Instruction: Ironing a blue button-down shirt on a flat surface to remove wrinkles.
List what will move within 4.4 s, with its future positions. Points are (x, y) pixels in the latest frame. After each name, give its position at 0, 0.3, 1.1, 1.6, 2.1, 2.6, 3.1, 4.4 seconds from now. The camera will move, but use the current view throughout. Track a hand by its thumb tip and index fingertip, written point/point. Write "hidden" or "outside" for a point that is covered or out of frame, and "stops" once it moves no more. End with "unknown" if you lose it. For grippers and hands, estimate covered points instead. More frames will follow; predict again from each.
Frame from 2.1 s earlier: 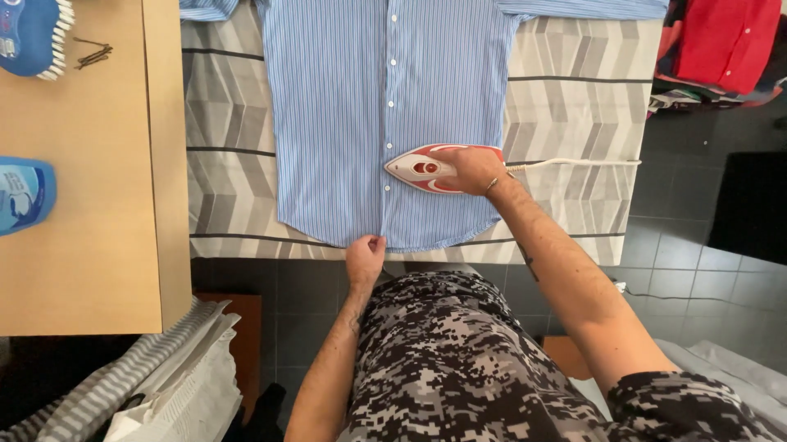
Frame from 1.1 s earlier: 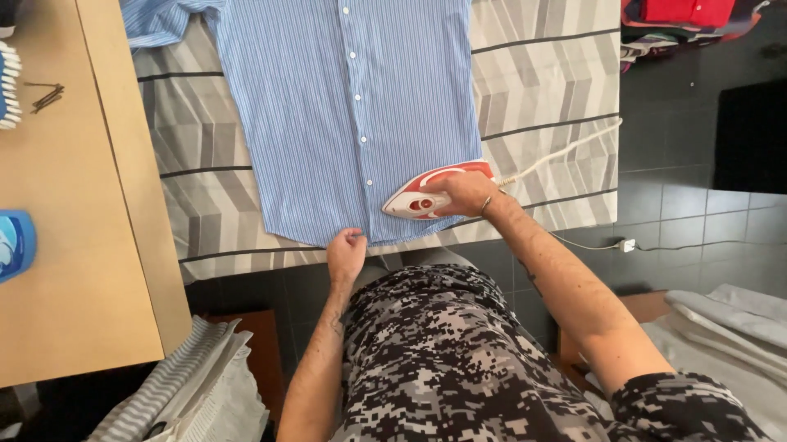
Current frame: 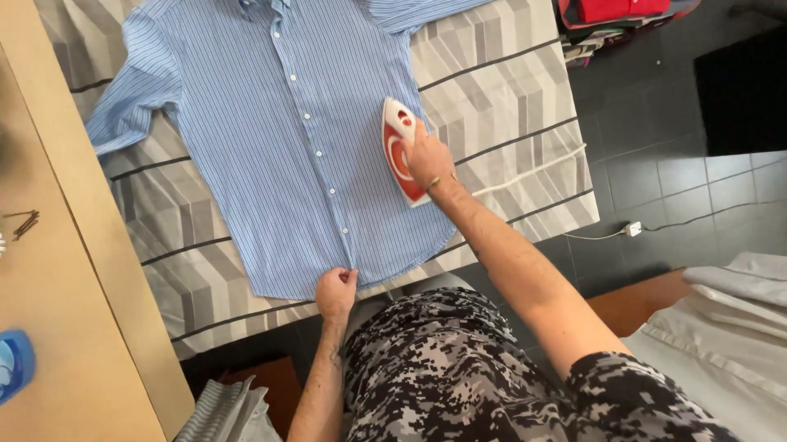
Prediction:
red and white steam iron: (407, 152) (408, 118) (416, 125) (408, 92) (401, 139) (364, 47) (330, 4) (370, 51)
left hand: (357, 272)/(351, 277) (355, 271)/(350, 279) (357, 272)/(352, 279) (357, 273)/(352, 279) (346, 254)/(335, 260) (353, 237)/(326, 217) stops
right hand: (402, 143)/(416, 123) (408, 117)/(422, 91) (414, 122)/(430, 95) (403, 87)/(423, 62) (399, 143)/(410, 115) (359, 36)/(377, 10) outside (370, 42)/(385, 18)

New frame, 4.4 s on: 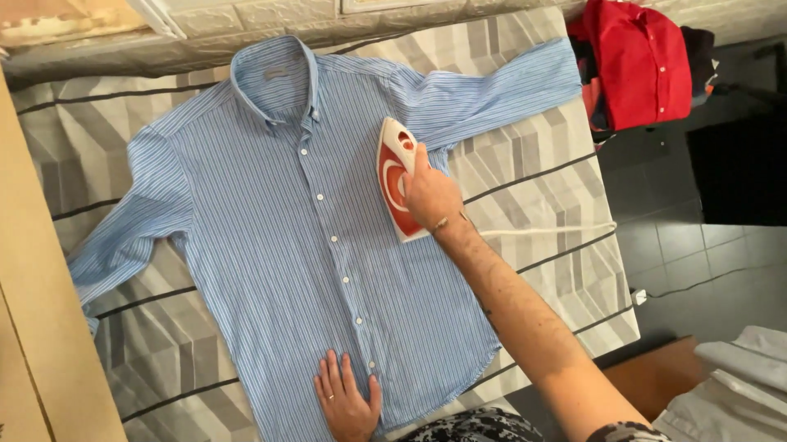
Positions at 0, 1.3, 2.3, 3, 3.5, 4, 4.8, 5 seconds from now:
red and white steam iron: (403, 180) (460, 349) outside (348, 400) (315, 418) (335, 383) stops
left hand: (372, 377)/(344, 355) (394, 401)/(380, 400) (292, 420)/(258, 418) (274, 427)/(266, 428) (270, 436)/(260, 438) (273, 430)/(262, 432) (316, 414)/(307, 407) (325, 415)/(317, 404)
right hand: (404, 174)/(421, 147) (466, 381)/(448, 351) outside outside/(343, 411) outside/(294, 438) (404, 379)/(395, 373) (434, 393)/(435, 390) (417, 394)/(416, 392)

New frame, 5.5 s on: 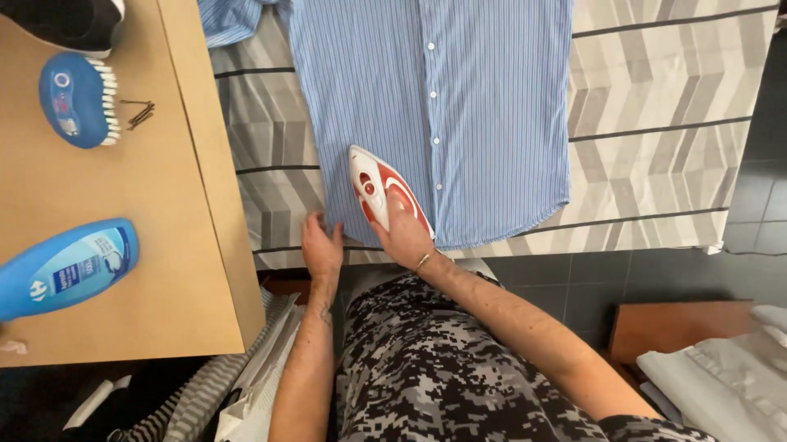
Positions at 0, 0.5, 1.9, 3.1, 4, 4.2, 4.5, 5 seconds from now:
red and white steam iron: (386, 199) (377, 168) (402, 150) (367, 202) (372, 235) (381, 235) (402, 199) (395, 161)
left hand: (339, 223)/(322, 216) (335, 228)/(332, 228) (334, 230)/(333, 229) (321, 236)/(324, 235) (301, 234)/(302, 228) (305, 226)/(307, 221) (340, 221)/(329, 222) (336, 228)/(327, 225)
right hand: (371, 223)/(387, 191) (351, 190)/(373, 153) (374, 154)/(409, 129) (347, 221)/(356, 186) (358, 257)/(352, 221) (370, 250)/(373, 211) (385, 215)/(400, 176) (374, 168)/(399, 135)

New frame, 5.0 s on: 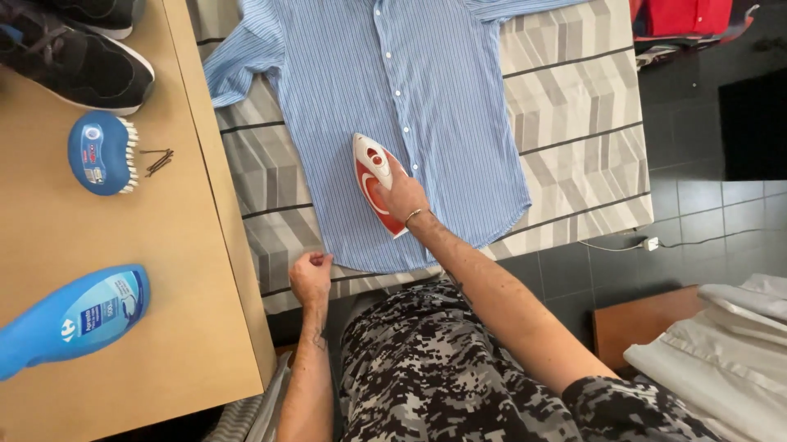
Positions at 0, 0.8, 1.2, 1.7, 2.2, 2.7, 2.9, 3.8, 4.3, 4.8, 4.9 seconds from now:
red and white steam iron: (382, 184) (369, 133) (347, 153) (344, 195) (357, 233) (388, 264) (470, 280) (741, 279) (666, 134) (503, 114) (499, 112)
left hand: (331, 259)/(322, 257) (329, 260)/(322, 259) (328, 259)/(322, 258) (333, 259)/(328, 259) (319, 296)/(317, 294) (304, 286)/(307, 282) (354, 246)/(355, 242) (511, 223)/(524, 211) (531, 208)/(535, 200) (340, 246)/(327, 259) (342, 248)/(332, 260)
right hand: (370, 185)/(387, 157) (355, 126)/(379, 103) (335, 154)/(338, 119) (337, 201)/(322, 167) (346, 249)/(333, 220) (395, 282)/(384, 246) (475, 303)/(472, 257) (752, 288)/(755, 263) (680, 149)/(669, 114) (501, 123)/(498, 89) (497, 118)/(495, 87)

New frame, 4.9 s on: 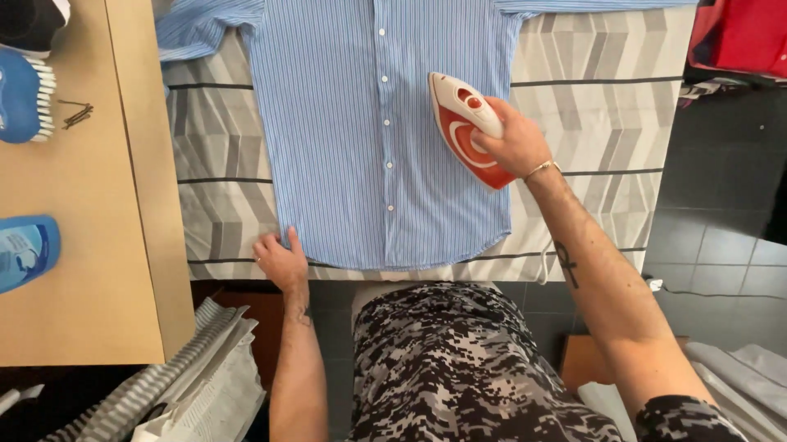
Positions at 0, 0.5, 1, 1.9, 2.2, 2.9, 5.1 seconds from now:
red and white steam iron: (472, 130) (463, 117) (456, 159) (481, 171) (499, 164) (433, 137) outside
left hand: (289, 228)/(276, 239) (281, 234)/(278, 245) (290, 228)/(282, 237) (384, 173)/(379, 176) (385, 177)/(375, 177) (386, 178)/(379, 181) (321, 203)/(322, 211)
right hand: (467, 137)/(477, 99) (457, 118)/(467, 94) (458, 171)/(452, 138) (474, 177)/(489, 150) (493, 164)/(515, 144) (430, 138)/(452, 118) (774, 82)/(770, 4)

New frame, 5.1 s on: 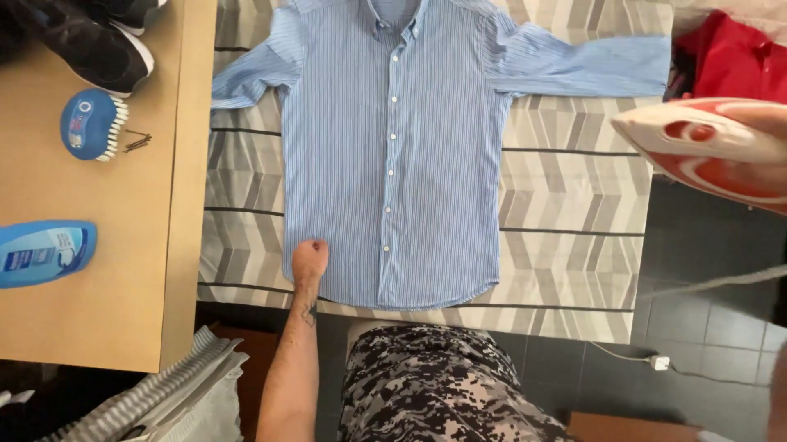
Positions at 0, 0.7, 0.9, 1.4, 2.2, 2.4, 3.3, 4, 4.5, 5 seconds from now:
red and white steam iron: (719, 150) (342, 107) (343, 88) (347, 48) (321, 65) (316, 87) (314, 113) (320, 141) (323, 154) (323, 175)
left hand: (326, 243)/(326, 251) (296, 115)/(287, 96) (297, 116)/(293, 98) (292, 118)/(295, 107) (290, 114)/(291, 106) (283, 114)/(284, 103) (286, 91)/(276, 86) (289, 91)/(280, 87) (295, 108)/(281, 101) (295, 127)/(286, 117)
right hand: (696, 160)/(686, 103) (331, 99)/(351, 76) (331, 83)/(354, 62) (339, 39)/(361, 19) (315, 62)/(328, 35) (310, 88)/(326, 64) (313, 119)/(317, 88) (321, 150)/(324, 119) (323, 166)/(331, 139) (323, 193)/(310, 169)

